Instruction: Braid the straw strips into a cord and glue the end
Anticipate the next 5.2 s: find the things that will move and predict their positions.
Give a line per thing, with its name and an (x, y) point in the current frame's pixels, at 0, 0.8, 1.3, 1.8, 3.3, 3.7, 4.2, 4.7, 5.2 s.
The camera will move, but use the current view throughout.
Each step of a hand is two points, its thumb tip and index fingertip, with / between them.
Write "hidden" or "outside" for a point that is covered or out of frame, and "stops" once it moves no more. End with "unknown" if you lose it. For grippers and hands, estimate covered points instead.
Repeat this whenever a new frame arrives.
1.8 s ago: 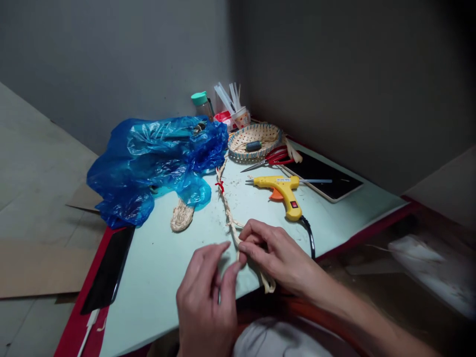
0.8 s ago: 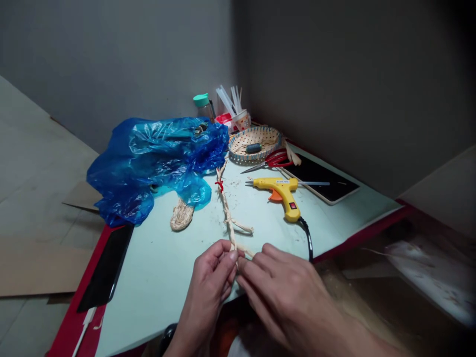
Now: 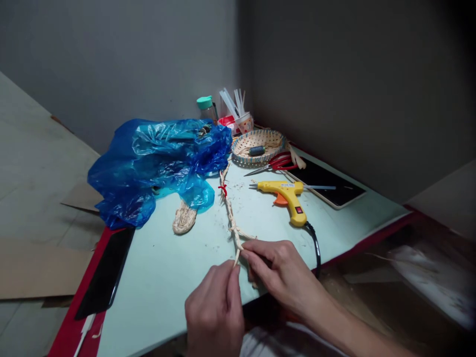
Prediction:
left hand: (236, 271)/(240, 267) (251, 252)/(253, 251) (251, 258)/(246, 279) (249, 260)/(250, 274) (254, 251)/(263, 246) (251, 264)/(249, 266) (256, 262)/(252, 277) (250, 271)/(248, 277) (245, 278)/(250, 274)
right hand: (245, 252)/(250, 274) (250, 256)/(250, 275) (271, 287)/(265, 297) (259, 259)/(253, 245) (253, 254)/(254, 276) (257, 267)/(252, 274) (267, 275)/(264, 285) (265, 290)/(253, 293) (248, 265)/(250, 286)

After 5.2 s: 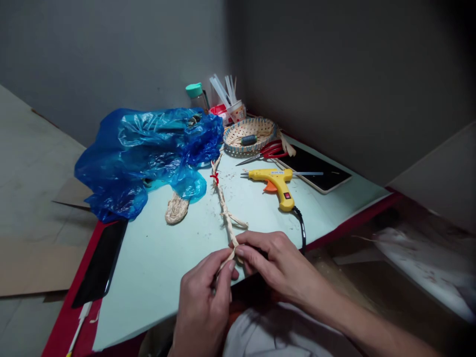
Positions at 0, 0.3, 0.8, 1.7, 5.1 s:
braided straw cord: (226, 214) (224, 213) (226, 215) (230, 214) (209, 216)
left hand: (234, 261)/(239, 257) (234, 278)/(238, 260) (229, 259)/(226, 244) (246, 251)/(238, 267) unknown
right hand: (236, 249)/(238, 268) (239, 248)/(242, 272) (241, 252)/(238, 273) (252, 254)/(251, 265) (218, 168)/(215, 173)

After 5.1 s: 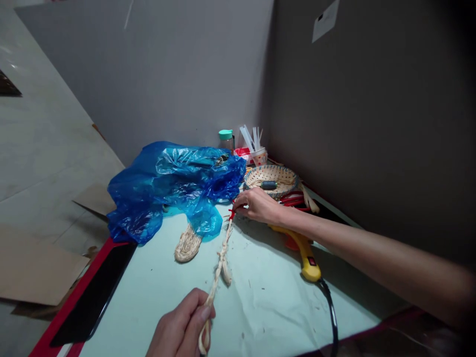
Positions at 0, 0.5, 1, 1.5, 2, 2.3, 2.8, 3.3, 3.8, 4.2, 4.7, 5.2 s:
braided straw cord: (221, 260) (218, 259) (218, 261) (211, 249) (215, 222) (226, 204) (257, 187) (246, 173) (250, 166) (255, 175) (254, 190) (254, 163)
red twist tie: (232, 213) (235, 223) (237, 222) (234, 219) (239, 202) (247, 192) (250, 191) (237, 176) (241, 180) (245, 186) (240, 180) (258, 205)
right hand: (238, 210)/(234, 213) (238, 216)/(236, 220) (242, 217)/(238, 221) (243, 215)/(236, 215) (250, 203)/(250, 208) (260, 192)/(259, 195) (259, 189)/(261, 194) (246, 174)/(244, 178) (244, 182)/(242, 189) (248, 181)/(248, 184) (253, 192)/(252, 194) (260, 161)/(255, 167)

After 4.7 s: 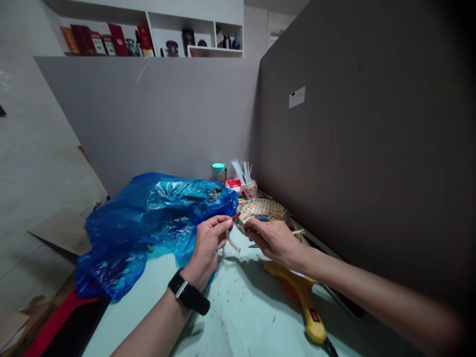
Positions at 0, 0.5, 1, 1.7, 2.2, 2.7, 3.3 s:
braided straw cord: (249, 230) (249, 204) (237, 213) outside outside (222, 343) (251, 313)
red twist tie: (235, 218) (253, 247) (223, 254) stops
left hand: (235, 220)/(234, 222) (249, 242)/(252, 251) (213, 234)/(219, 224) outside outside outside outside
right hand: (249, 232)/(247, 234) (255, 203)/(250, 207) (270, 186)/(266, 192) (331, 288)/(317, 283) (303, 290)/(299, 294) (289, 278)/(290, 285) outside

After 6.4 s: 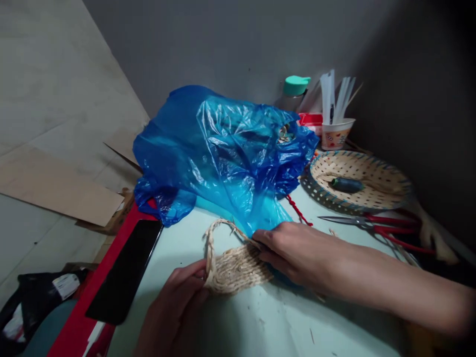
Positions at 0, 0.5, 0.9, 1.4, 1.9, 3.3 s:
braided straw cord: (216, 224) (174, 251) (208, 275) (231, 254) (238, 254) (242, 262)
oval woven straw sole: (239, 268) (236, 273) (241, 269) (245, 268) (252, 274) (252, 284)
right hand: (264, 253)/(266, 258) (283, 283)/(270, 298) (265, 243)/(270, 253) (272, 238)/(279, 244) (278, 242)/(270, 241) (289, 276)/(284, 288)

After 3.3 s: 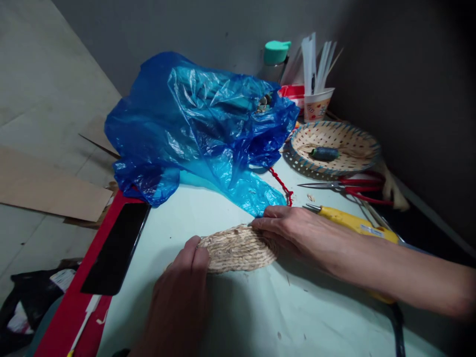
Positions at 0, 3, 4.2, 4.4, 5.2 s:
braided straw cord: (227, 230) (285, 290) (225, 280) stops
left hand: (192, 270)/(205, 253) (235, 296)/(244, 307) (165, 258)/(169, 265) (176, 241)/(178, 250) (167, 240)/(175, 251)
right hand: (268, 235)/(264, 246) (257, 233)/(256, 243) (258, 270)/(252, 250) stops

